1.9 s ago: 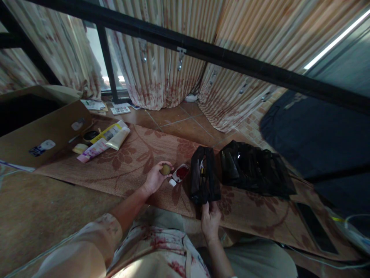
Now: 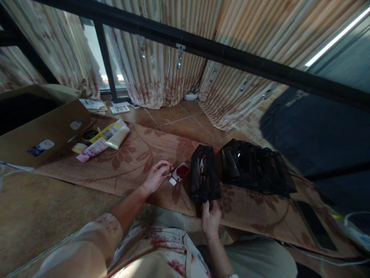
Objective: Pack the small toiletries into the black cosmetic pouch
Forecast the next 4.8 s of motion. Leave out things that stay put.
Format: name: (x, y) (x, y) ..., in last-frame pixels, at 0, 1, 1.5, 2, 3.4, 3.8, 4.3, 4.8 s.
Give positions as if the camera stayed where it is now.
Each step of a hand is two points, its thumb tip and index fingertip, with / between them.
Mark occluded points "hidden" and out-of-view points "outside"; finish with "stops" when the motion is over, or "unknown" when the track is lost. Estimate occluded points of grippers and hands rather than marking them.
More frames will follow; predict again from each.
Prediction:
small round jar with gold lid: (164, 168) (165, 169) (167, 168) (168, 168) (199, 174) (197, 171) (202, 174) (207, 185)
left hand: (171, 167)/(169, 166) (164, 164)/(169, 163) (167, 164)/(168, 161) (165, 162)/(174, 163) (200, 182)/(203, 169) (199, 176)/(201, 167) (205, 179)/(209, 172) (205, 190)/(213, 184)

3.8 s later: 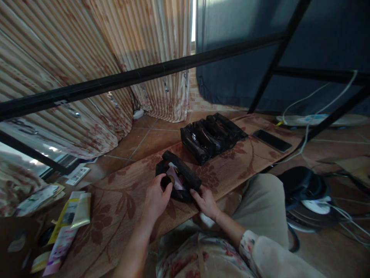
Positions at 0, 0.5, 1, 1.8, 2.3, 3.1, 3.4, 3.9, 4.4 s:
small round jar with gold lid: (166, 182) (173, 180) (181, 186) hidden hidden hidden hidden hidden hidden
small white-capped bottle of red liquid: (163, 191) (163, 191) (163, 191) (163, 191) (163, 189) (152, 190) (156, 187) stops
left hand: (171, 184)/(168, 176) (177, 183)/(176, 174) (182, 191)/(186, 181) (158, 181)/(157, 172) (167, 194)/(158, 182) (145, 189)/(152, 186) (150, 186)/(155, 183) (151, 185)/(159, 183) (155, 187)/(161, 185)
right hand: (192, 189)/(188, 186) (192, 190)/(188, 187) (189, 196)/(193, 196) (195, 188)/(193, 187) (195, 188)/(192, 187) (195, 188)/(192, 189) stops

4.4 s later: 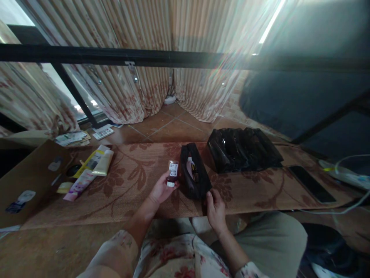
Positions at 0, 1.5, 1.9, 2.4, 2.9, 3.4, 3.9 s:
small white-capped bottle of red liquid: (172, 173) (173, 173) (173, 172) (172, 172) (171, 173) (173, 183) (175, 199)
left hand: (170, 172)/(176, 172) (177, 181)/(176, 174) (177, 181)/(176, 174) (176, 178)/(176, 175) (172, 175)/(169, 177) (169, 170)/(171, 167) (163, 199)/(178, 183)

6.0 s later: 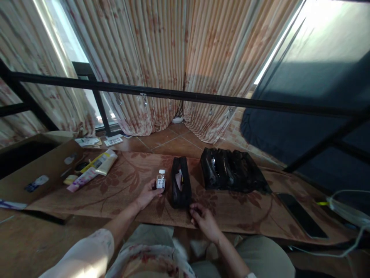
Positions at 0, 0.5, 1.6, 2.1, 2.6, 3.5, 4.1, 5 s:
left hand: (164, 190)/(162, 184) (166, 188)/(163, 183) (166, 183)/(163, 182) (166, 183)/(163, 181) (166, 182)/(163, 182) (166, 183)/(163, 182) (166, 182)/(162, 182) (168, 185)/(163, 183)
right hand: (191, 209)/(190, 210) (196, 207)/(195, 210) (192, 201)/(190, 203) (193, 199)/(191, 201) (195, 196)/(192, 197) stops

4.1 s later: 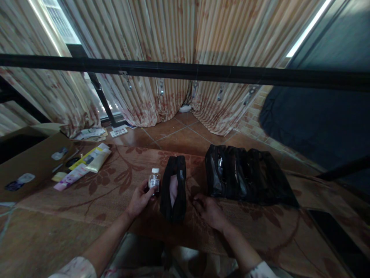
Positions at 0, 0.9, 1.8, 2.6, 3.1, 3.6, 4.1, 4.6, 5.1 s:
small white-capped bottle of red liquid: (154, 181) (154, 181) (154, 183) (156, 187) stops
left hand: (158, 187)/(156, 184) (160, 191)/(156, 186) (159, 194)/(156, 181) stops
right hand: (195, 202)/(193, 204) (195, 202)/(193, 204) (196, 203)/(194, 202) (180, 220)/(186, 212) stops

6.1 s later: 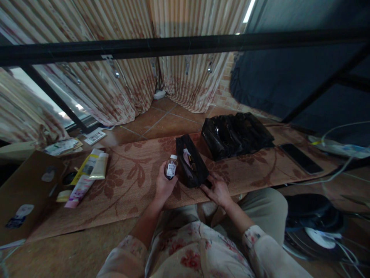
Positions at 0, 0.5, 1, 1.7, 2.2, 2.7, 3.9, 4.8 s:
small white-capped bottle of red liquid: (172, 168) (172, 167) (172, 168) (172, 167) (172, 167) (169, 167) (159, 164) (162, 164)
left hand: (176, 175)/(167, 162) (176, 175)/(167, 161) (177, 175)/(168, 162) (177, 175)/(168, 161) (177, 175)/(168, 162) (174, 173)/(165, 162) (157, 168)/(165, 167) (162, 171)/(165, 168)

